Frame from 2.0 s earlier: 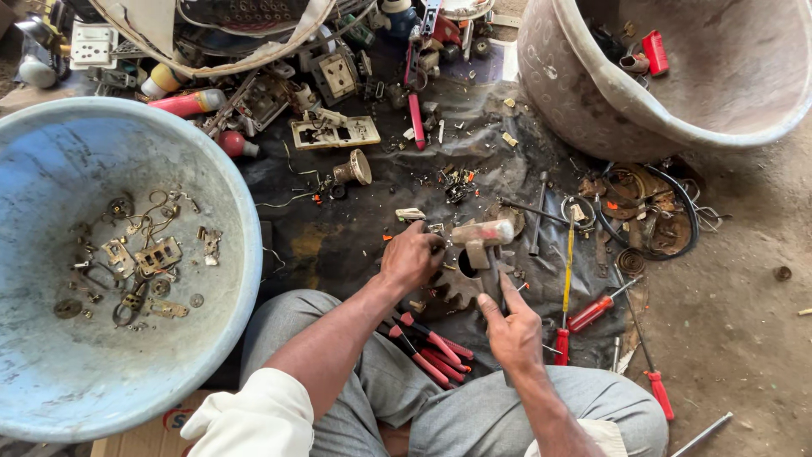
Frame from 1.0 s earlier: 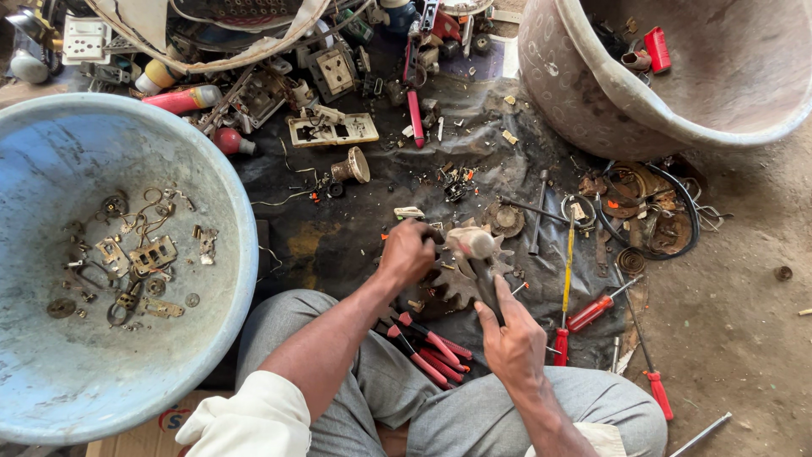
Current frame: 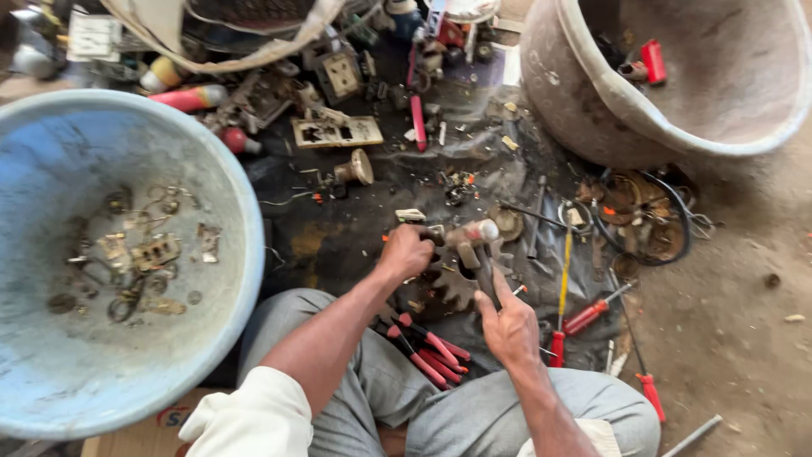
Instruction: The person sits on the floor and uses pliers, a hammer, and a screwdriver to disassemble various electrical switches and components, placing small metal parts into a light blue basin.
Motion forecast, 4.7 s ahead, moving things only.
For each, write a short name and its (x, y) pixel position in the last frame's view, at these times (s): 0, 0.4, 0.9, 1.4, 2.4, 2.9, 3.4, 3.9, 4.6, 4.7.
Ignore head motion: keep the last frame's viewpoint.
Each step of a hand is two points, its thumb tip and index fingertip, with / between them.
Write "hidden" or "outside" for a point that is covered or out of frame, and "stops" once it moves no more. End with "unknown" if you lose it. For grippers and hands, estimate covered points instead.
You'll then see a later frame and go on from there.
hammer with metal handle: (485, 267) (506, 273) (501, 270) (498, 273) (500, 276) (500, 276) (494, 272) (494, 269) (488, 273) (486, 274)
small white and black socket block: (431, 235) (439, 238) (422, 234) (430, 245) (411, 244) (411, 244) (407, 223) hidden hidden hidden
small round black component: (454, 197) (454, 197) (454, 197) (454, 197) (454, 197) (454, 197) (454, 197) (454, 197) (446, 182) (446, 185)
left hand: (427, 245)/(435, 236) (445, 248)/(447, 234) (428, 225)/(433, 228) (440, 233)/(445, 237) (360, 170)/(359, 165) (415, 204)/(408, 202) (411, 227)/(406, 217) (331, 167)/(334, 166) (449, 190)/(445, 183) (446, 178)/(447, 180)
right hand: (479, 295)/(494, 264) (503, 288)/(498, 277) (494, 283)/(486, 284) (484, 280)/(498, 260) (430, 279)/(418, 261) (503, 286)/(507, 271) (473, 305)/(505, 282) (471, 288)/(484, 268) (464, 283)/(473, 268) (461, 283)/(471, 267)

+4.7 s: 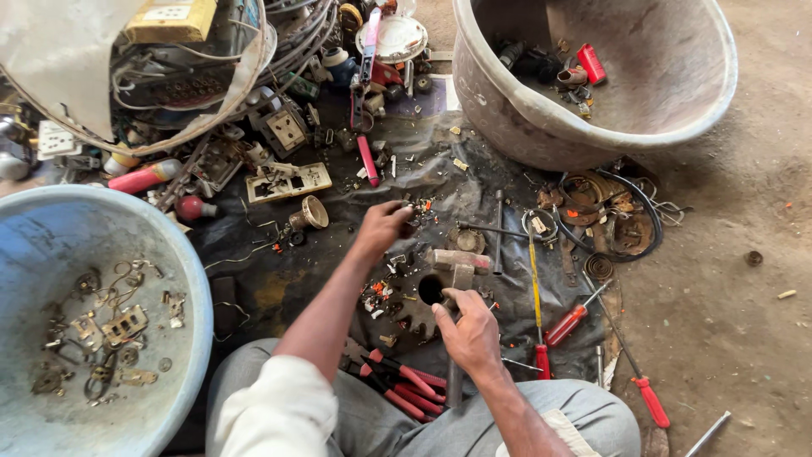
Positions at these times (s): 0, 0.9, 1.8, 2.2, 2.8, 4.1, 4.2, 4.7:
small round black component: (409, 215) (432, 295) (403, 272) (432, 295) (439, 293) hidden hidden hidden
black rocker switch: hidden hidden hidden hidden hidden (352, 247) (352, 242) (405, 274)
left hand: (412, 207)/(415, 207) (424, 286)/(438, 281) (400, 266)/(410, 256) (427, 284)/(447, 283) (434, 290)/(447, 280) (359, 245)/(352, 229) (362, 248)/(351, 226) (406, 292)/(409, 260)
right hand: (437, 308)/(446, 291) (444, 299)/(440, 283) (447, 305)/(444, 307) (447, 301)/(441, 294) (450, 297)/(449, 291) (425, 295)/(427, 294) (417, 291)/(425, 290) (527, 301)/(529, 284)

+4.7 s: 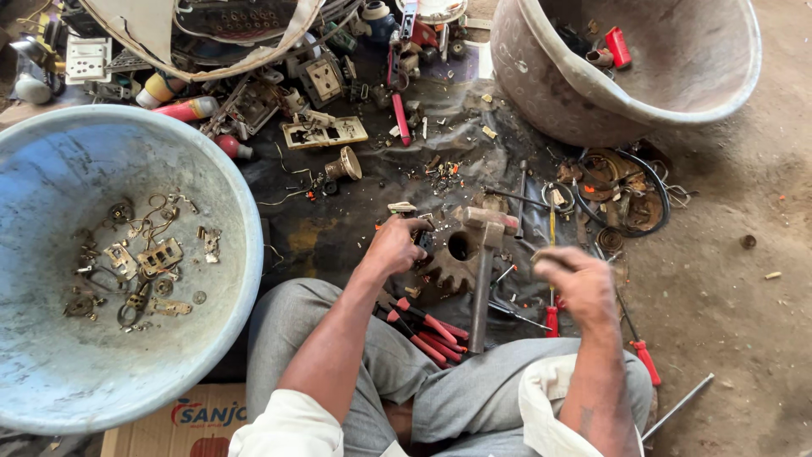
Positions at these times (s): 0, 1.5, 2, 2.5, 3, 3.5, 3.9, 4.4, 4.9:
left hand: (422, 255)/(427, 224) (445, 242)/(444, 223) (438, 247)/(426, 214) (418, 236)/(400, 212) (431, 254)/(414, 224) (437, 260)/(430, 237) (427, 264)/(427, 240) (431, 262)/(428, 241) (426, 260)/(426, 230)
right hand: (542, 267)/(544, 252) (390, 239)/(388, 225) (483, 273)/(493, 259) (450, 260)/(461, 244) (475, 282)/(477, 270) (479, 293)/(486, 265) (477, 296)/(486, 268) (483, 288)/(492, 258) (480, 291)/(486, 263)

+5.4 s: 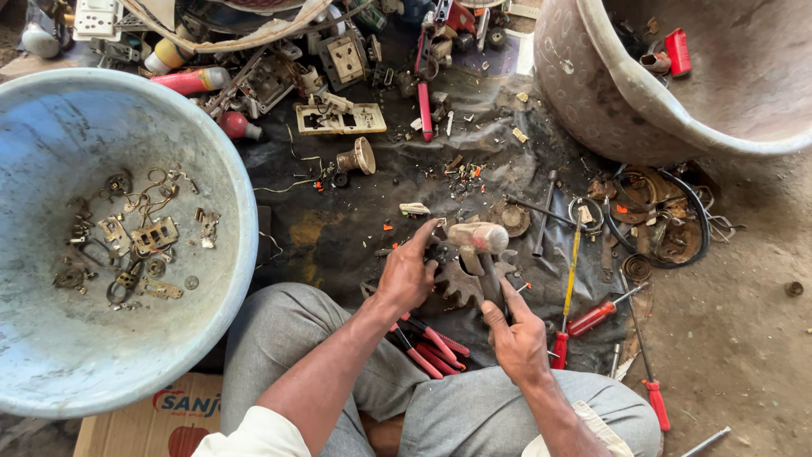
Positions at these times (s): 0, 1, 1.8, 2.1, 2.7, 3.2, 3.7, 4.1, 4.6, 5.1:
hammer with metal handle: (488, 270) (500, 283) (492, 270) stops
black rocker switch: (429, 251) (408, 211) (420, 187) (422, 188) (459, 215) (469, 244) (425, 200) (418, 192) (431, 203) (384, 194)
left hand: (432, 264)/(432, 218) (404, 214)/(409, 202) (411, 189)/(419, 177) (410, 188)/(420, 176) (445, 213)/(461, 205) (458, 236)/(464, 224) (414, 197)/(420, 192) (410, 186)/(417, 184) (419, 188)/(426, 189) (378, 175)/(380, 178)
right hand: (485, 306)/(495, 277) (484, 307)/(490, 309) (419, 258)/(429, 254) (421, 255)/(429, 252) (491, 251)/(484, 235) (482, 249)/(481, 245) (508, 256)/(478, 234) (478, 237)/(450, 230) (345, 252)/(329, 218) (554, 260)/(559, 253)

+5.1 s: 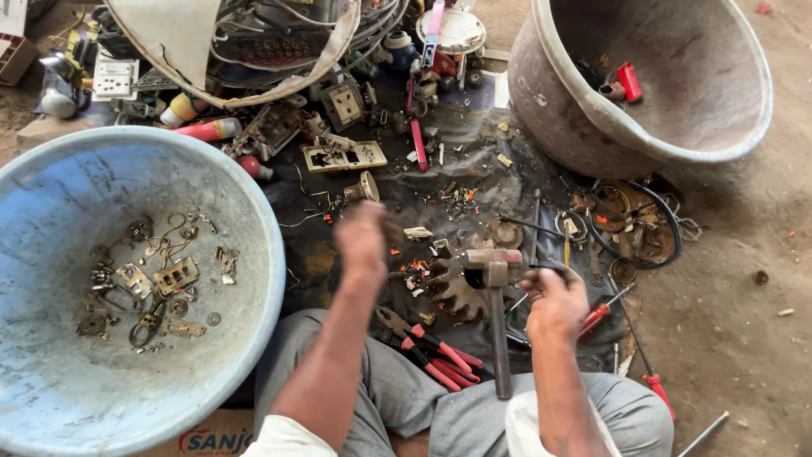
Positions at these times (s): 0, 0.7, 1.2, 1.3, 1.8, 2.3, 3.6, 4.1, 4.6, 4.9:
black rocker switch: (384, 222) (467, 273) (472, 272) (468, 272) (476, 273) (469, 270) (467, 269) (469, 269) (467, 267) (449, 253)
left hand: (378, 205)/(380, 209) (461, 276)/(474, 256) (462, 271)/(464, 267) (460, 269)/(465, 268) (471, 288)/(473, 265) (464, 277)/(467, 269) (458, 276)/(463, 272) (457, 275)/(462, 272) (455, 273)/(460, 269) (432, 252)/(441, 250)
right hand: (547, 271)/(550, 265) (498, 272)/(475, 265) (474, 281)/(477, 276) (477, 278)/(479, 273) (483, 279)/(476, 274) (473, 280)/(474, 271) (473, 278)/(473, 275) (473, 275)/(477, 273) (474, 278)/(477, 273) (492, 273)/(483, 270)

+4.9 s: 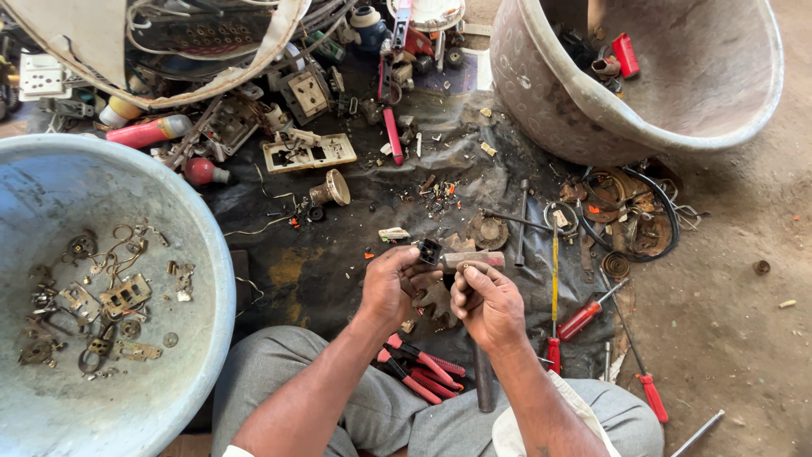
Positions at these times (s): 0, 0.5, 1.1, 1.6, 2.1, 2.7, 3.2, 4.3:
black rocker switch: (430, 251) (421, 231) (449, 261) (444, 274) (443, 274) hidden hidden hidden
left hand: (412, 251)/(423, 247) (404, 232)/(412, 233) (403, 228)/(418, 235) (416, 242)/(421, 244) (433, 270)/(437, 262) (309, 192)/(305, 189) (322, 192)/(310, 185) (387, 227)/(392, 218)
right hand: (477, 272)/(467, 269) (413, 286)/(415, 275) (442, 274)/(459, 248) (435, 284)/(454, 259) (431, 289)/(443, 257) (480, 288)/(493, 275) (465, 286)/(479, 273) (460, 306)/(483, 281)

